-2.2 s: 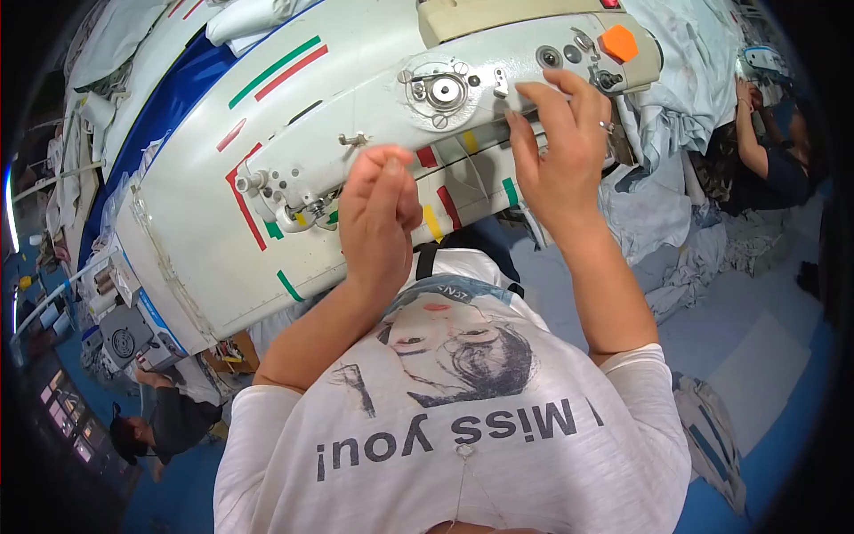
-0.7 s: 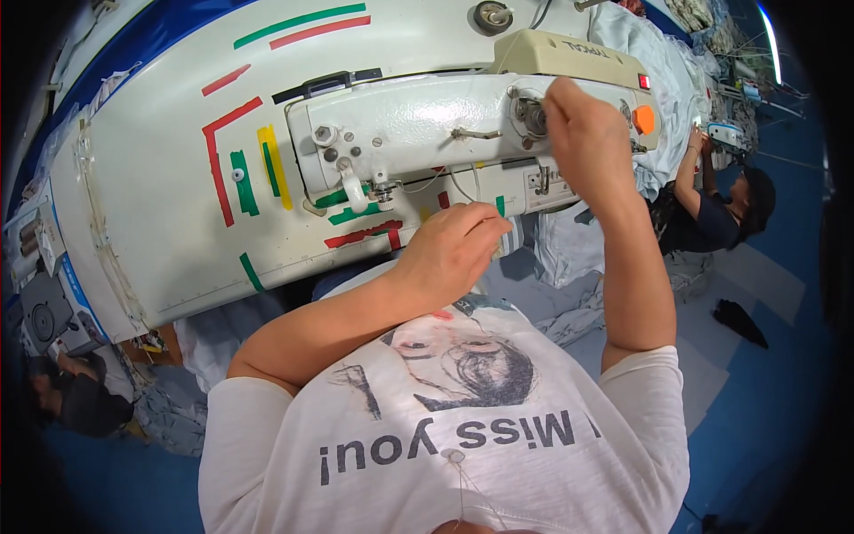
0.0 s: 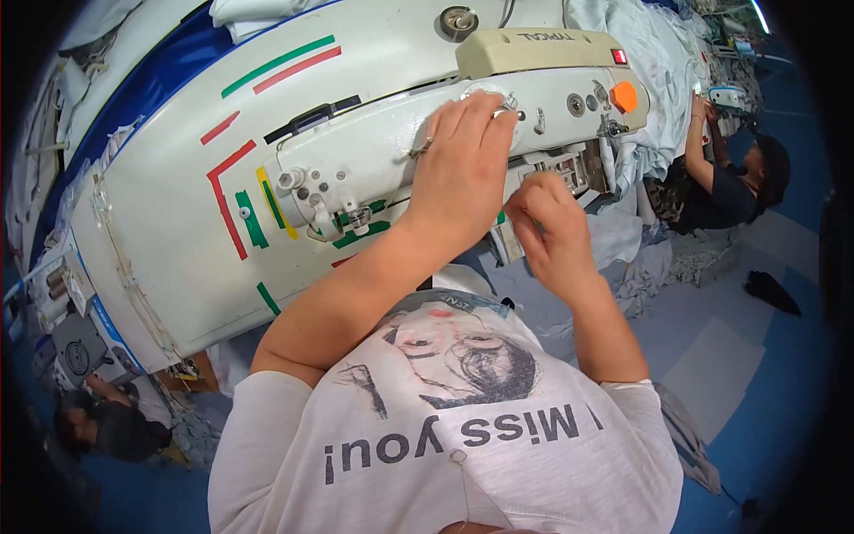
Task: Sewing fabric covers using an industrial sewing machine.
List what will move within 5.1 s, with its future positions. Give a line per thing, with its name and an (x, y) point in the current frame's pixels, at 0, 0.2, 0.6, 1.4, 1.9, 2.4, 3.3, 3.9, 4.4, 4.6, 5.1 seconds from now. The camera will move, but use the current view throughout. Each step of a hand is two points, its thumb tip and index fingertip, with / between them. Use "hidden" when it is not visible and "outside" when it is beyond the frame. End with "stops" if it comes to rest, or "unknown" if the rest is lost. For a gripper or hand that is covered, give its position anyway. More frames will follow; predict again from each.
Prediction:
left hand: (494, 148)/(515, 117) (505, 122)/(510, 114) (498, 122)/(504, 116) (493, 98)/(494, 73) (499, 106)/(498, 84) (386, 283)/(395, 255) (362, 288)/(375, 258) (359, 281)/(368, 251) (360, 268)/(367, 246) (364, 269)/(373, 251) (306, 325)/(309, 323)
right hand: (522, 214)/(523, 213) (546, 210)/(537, 216) (495, 219)/(493, 231) (640, 22)/(637, 41) (662, 27)/(663, 30) (476, 269)/(481, 252) (515, 349)/(528, 346) (502, 215)/(523, 211) (501, 373)/(506, 375) (476, 362)/(485, 358) (431, 294)/(426, 295)

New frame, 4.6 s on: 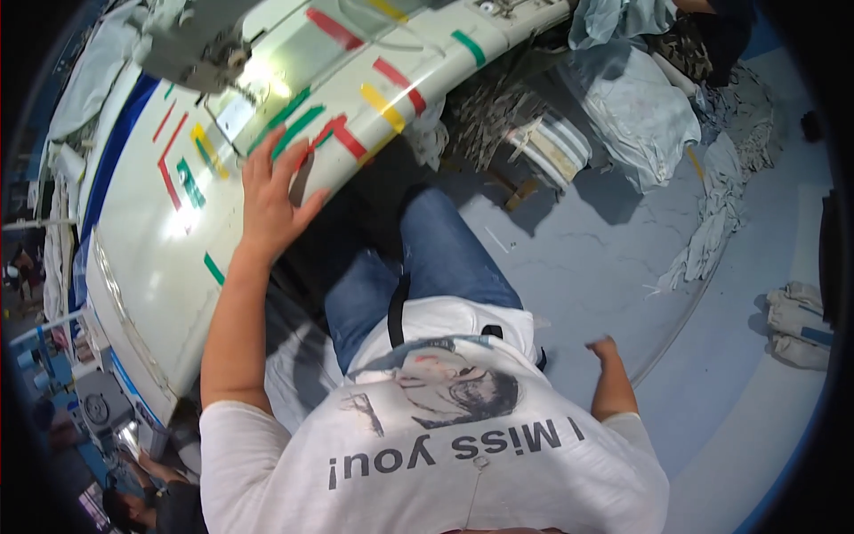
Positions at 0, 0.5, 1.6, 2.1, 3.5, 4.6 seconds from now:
left hand: (320, 190)/(306, 142) (335, 348)/(341, 346) (322, 310)/(321, 304) (327, 324)/(317, 310) (334, 204)/(307, 176) (300, 182)/(298, 180)
right hand: (586, 347)/(595, 338) (491, 269)/(488, 276) (477, 206)/(458, 187) (508, 277)/(495, 275) (321, 152)/(314, 160) (375, 16)/(378, 11)

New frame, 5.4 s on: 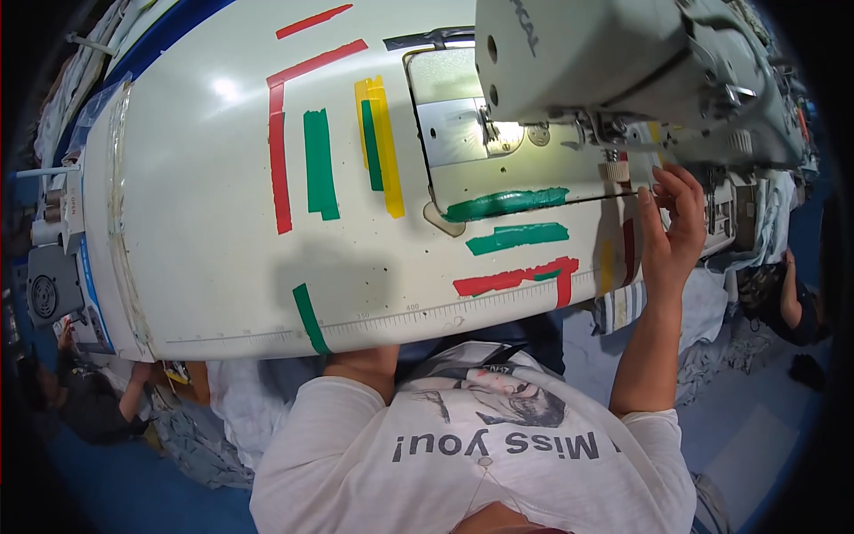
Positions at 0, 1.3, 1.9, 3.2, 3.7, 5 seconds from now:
metal bobbin case: hidden (339, 287) (377, 260) (465, 298) (549, 336) (486, 324)
bobbin of light blue thread: hidden hidden hidden (680, 283) (561, 342) hidden
left hand: (397, 228)/(398, 225) (325, 301)/(347, 279) (359, 267)/(373, 234) (456, 309)/(476, 265) (535, 349)/(560, 317) (480, 333)/(491, 308)
right hand: (648, 196)/(657, 173) (724, 307)/(720, 291) (730, 210)/(733, 207) (660, 270)/(669, 266) (570, 352)/(573, 343) (541, 350)/(543, 352)

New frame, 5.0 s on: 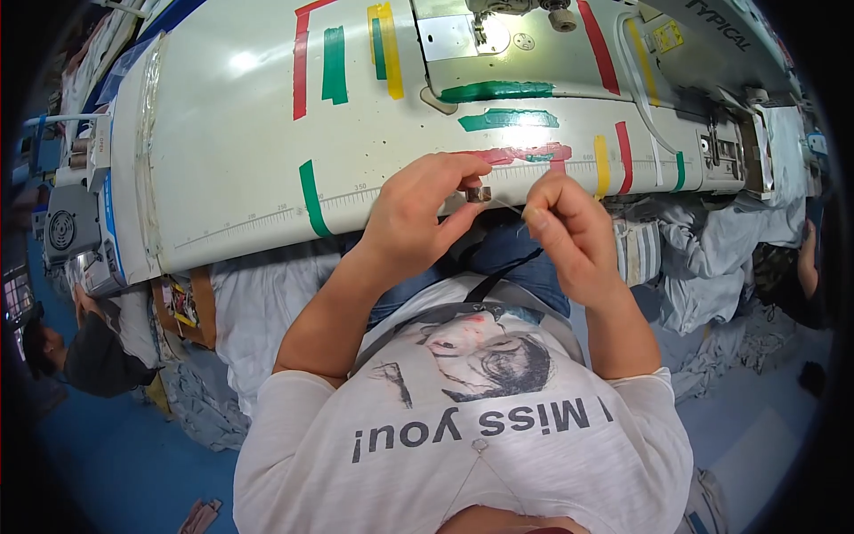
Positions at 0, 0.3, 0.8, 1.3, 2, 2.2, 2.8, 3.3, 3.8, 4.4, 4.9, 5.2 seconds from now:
metal bobbin case: (478, 194) (479, 200) (482, 237) hidden hidden hidden hidden hidden hidden hidden hidden hidden
left hand: (473, 207)/(482, 174) (469, 208)/(480, 190) (473, 241)/(485, 222) (333, 276)/(338, 261) (414, 118)/(410, 116) (415, 119)/(410, 116) (415, 130)/(411, 125) (450, 233)/(454, 224) (452, 86)/(464, 71) (460, 108)/(468, 102) (473, 33)/(489, 44) (461, 84)/(472, 84)
right hand: (533, 213)/(536, 221) (547, 219)/(550, 224) (562, 214)/(563, 214) (591, 136)/(593, 138) (577, 143)/(577, 134) (577, 143)/(577, 134) (574, 146)/(574, 134) (495, 68)/(506, 53) (502, 102)/(509, 115) (498, 28)/(503, 32) (504, 103)/(507, 97) (480, 44)/(468, 40)

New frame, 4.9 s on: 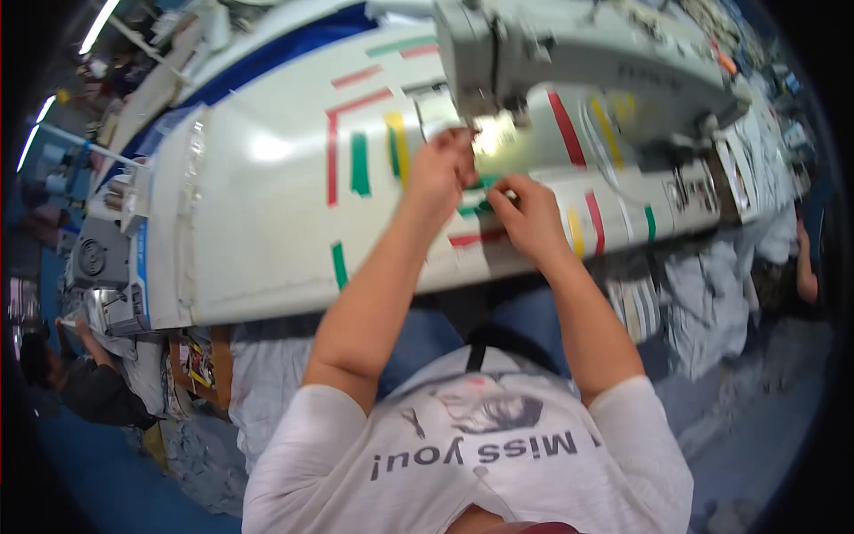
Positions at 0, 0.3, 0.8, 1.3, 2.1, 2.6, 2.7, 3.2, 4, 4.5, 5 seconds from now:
metal thread snips: (678, 190) (678, 190) (678, 190) (678, 190) (678, 190) (678, 190) (678, 190) (678, 190) (678, 190) (679, 171) (562, 303)
left hand: (463, 135)/(477, 143) (457, 178)/(465, 178) (480, 141)/(494, 145) (486, 208)/(493, 210) (476, 151)/(491, 148) (495, 381)/(497, 376) (489, 378)/(494, 373) (493, 178)/(505, 172) (510, 215)/(527, 210) (478, 222)/(486, 217) (497, 231)/(504, 224)
right hand: (491, 191)/(494, 186) (469, 144)/(460, 141) (520, 339)/(527, 335) (500, 226)/(519, 197) (557, 387)/(555, 380) (513, 237)/(509, 211) (505, 219)/(495, 202) (557, 373)/(548, 364) (614, 328)/(606, 329) (677, 175)/(684, 164) (579, 278)/(572, 271)

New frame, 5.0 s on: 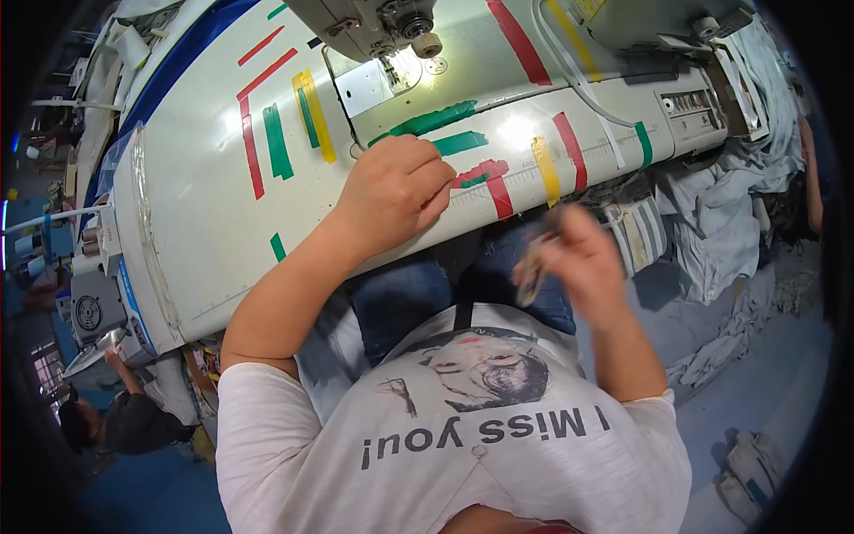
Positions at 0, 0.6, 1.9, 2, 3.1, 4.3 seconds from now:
metal thread snips: (536, 267) (465, 247) (556, 51) (556, 51) (556, 51) hidden
left hand: (443, 186)/(448, 178) (436, 183)/(437, 175) (399, 131)/(399, 124) (398, 126)/(399, 119) (379, 75)/(376, 81) (386, 77)/(385, 82)
right hand: (554, 236)/(545, 224) (474, 205)/(433, 216) (419, 92)/(419, 87) (422, 88)/(422, 83) (471, 114)/(462, 91) (441, 81)/(433, 70)

